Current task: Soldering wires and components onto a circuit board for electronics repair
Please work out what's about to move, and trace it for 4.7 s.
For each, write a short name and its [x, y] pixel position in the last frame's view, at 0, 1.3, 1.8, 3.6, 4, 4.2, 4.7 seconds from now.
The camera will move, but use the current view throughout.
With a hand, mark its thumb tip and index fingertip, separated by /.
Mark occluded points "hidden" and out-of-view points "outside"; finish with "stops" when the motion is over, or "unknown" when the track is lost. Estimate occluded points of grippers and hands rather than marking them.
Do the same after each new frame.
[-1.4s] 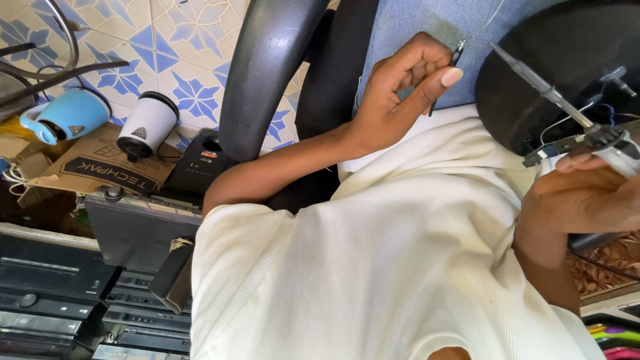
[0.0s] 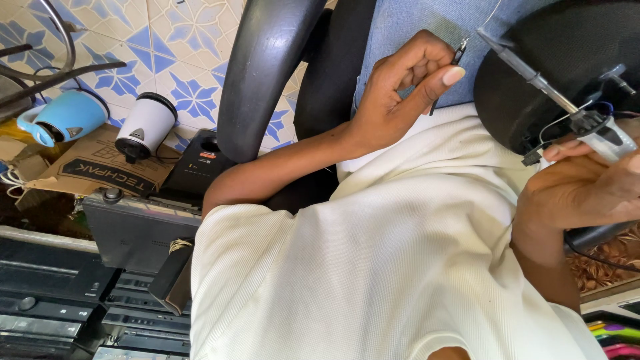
soldering iron: [586, 121] [605, 131] [606, 126] [632, 158] outside outside outside
short black cable with metal connector: [458, 56] [458, 67] [457, 59] [472, 113] [511, 184] [511, 190] [515, 191]
left hand: [453, 73]/[441, 83] [452, 85]/[439, 92] [451, 77]/[437, 85] [467, 129]/[459, 128] [507, 195]/[500, 188] [506, 202]/[500, 194] [511, 201]/[509, 195]
right hand: [637, 170]/[578, 158] outside/[609, 147] [639, 157]/[604, 150] outside/[639, 178] outside outside outside

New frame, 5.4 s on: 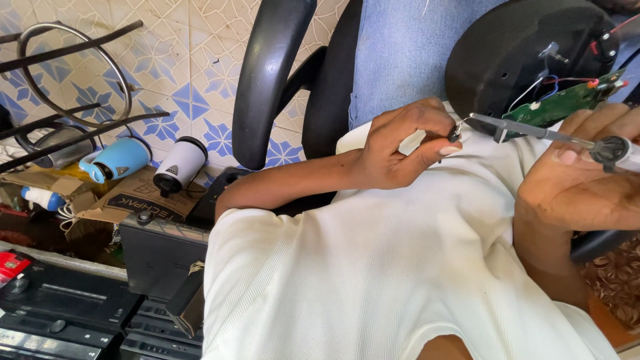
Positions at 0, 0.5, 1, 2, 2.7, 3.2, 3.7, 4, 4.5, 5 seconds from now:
soldering iron: [608, 151] [607, 151] [604, 150] hidden hidden outside outside outside outside outside
short black cable with metal connector: [454, 134] [455, 133] [455, 133] [461, 129] [475, 81] [489, 158] [498, 165] [499, 160] [492, 158] [521, 174]
left hand: [451, 144]/[450, 140] [453, 143]/[448, 139] [452, 144]/[452, 139] [455, 144]/[449, 139] [471, 98]/[460, 92] [480, 179]/[474, 172] [487, 186]/[482, 179] [489, 177]/[483, 172] [480, 169]/[487, 157] [496, 173]/[513, 157]

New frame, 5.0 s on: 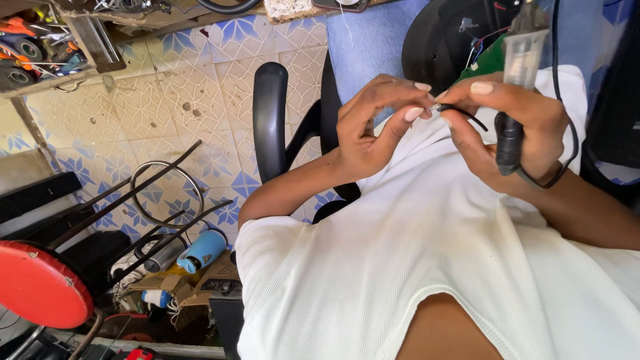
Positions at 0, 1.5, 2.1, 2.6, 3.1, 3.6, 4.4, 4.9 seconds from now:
soldering iron: [528, 26] [501, 38] [500, 37] [498, 37] [498, 39] [496, 41] [498, 40] [502, 38]
right hand: [450, 112]/[475, 87] [442, 111]/[446, 98] [439, 111]/[444, 100] [442, 115]/[436, 98] [440, 112]/[441, 97] [440, 108]/[451, 94] [443, 113]/[455, 91] [445, 110]/[443, 97]

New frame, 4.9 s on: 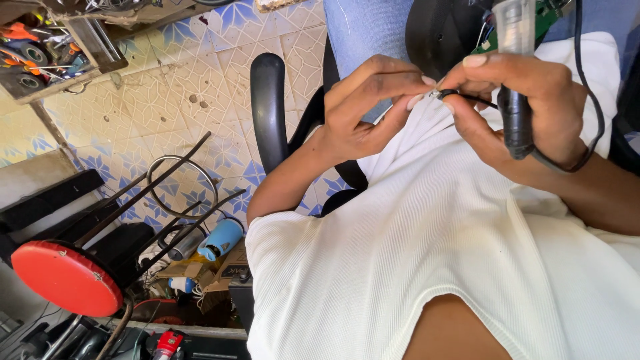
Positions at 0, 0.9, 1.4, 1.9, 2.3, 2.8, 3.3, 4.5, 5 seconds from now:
soldering iron: [514, 10] [504, 11] [509, 11] [517, 11] [551, 11] [544, 1] [559, 24] [633, 55] [627, 78]
short black cable with metal connector: [447, 93] [444, 91] [446, 93] [447, 92] [447, 87] [437, 97] [409, 96] [401, 60] [398, 62]
left hand: [415, 92]/[426, 83] [419, 91]/[426, 83] [421, 89]/[427, 84] [415, 88]/[423, 73] [432, 105]/[440, 85] [418, 110]/[429, 87] [400, 102]/[408, 87] [411, 74]/[387, 32] [414, 76]/[390, 42]
right hand: [448, 97]/[446, 83] [449, 95]/[449, 74] [448, 95]/[460, 66] [452, 94]/[470, 60] [449, 97]/[517, 47] [443, 104]/[504, 59] [548, 85]/[485, 127] [592, 111]/[613, 113] unknown

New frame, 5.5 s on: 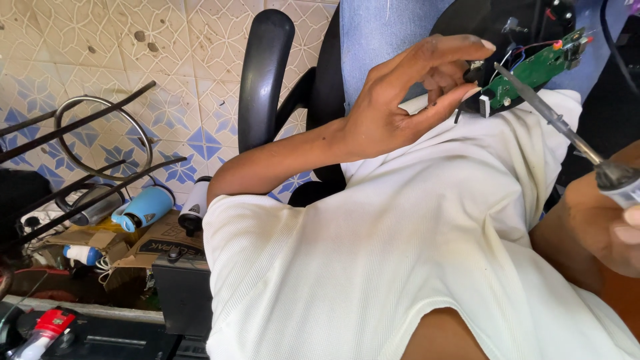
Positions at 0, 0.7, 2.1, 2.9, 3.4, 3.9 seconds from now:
soldering iron: [614, 175] [596, 171] [593, 168] stops
right hand: outside/[623, 196] outside [633, 209]/[629, 183] [639, 204]/[631, 191] unknown

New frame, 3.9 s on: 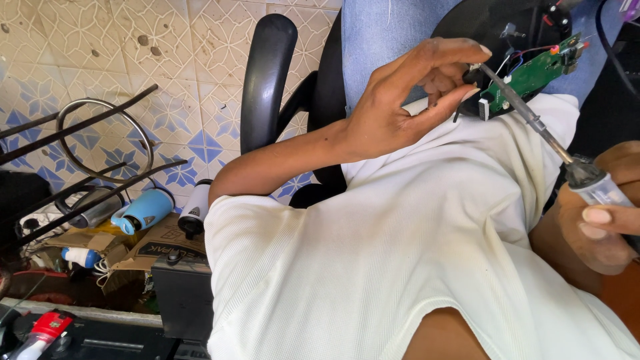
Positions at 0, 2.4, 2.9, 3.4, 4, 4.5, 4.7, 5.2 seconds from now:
soldering iron: [581, 172] [578, 173] [594, 176] [633, 161] [556, 116] [534, 116] [538, 116] [531, 114]
short black cable with metal connector: [471, 75] [473, 79] [479, 77] [478, 95] [488, 145] [477, 138] stops
left hand: [471, 93]/[481, 55] [471, 97]/[473, 60] [477, 98]/[477, 59] [476, 120]/[456, 86] [472, 156]/[457, 132] [476, 130]/[491, 117] stops
right hand: [624, 186]/[639, 181] [614, 180]/outside [637, 202]/outside [611, 192]/[589, 176] [487, 155]/[526, 147] [479, 153]/[507, 148] [482, 155]/[506, 148] [482, 152]/[500, 147]

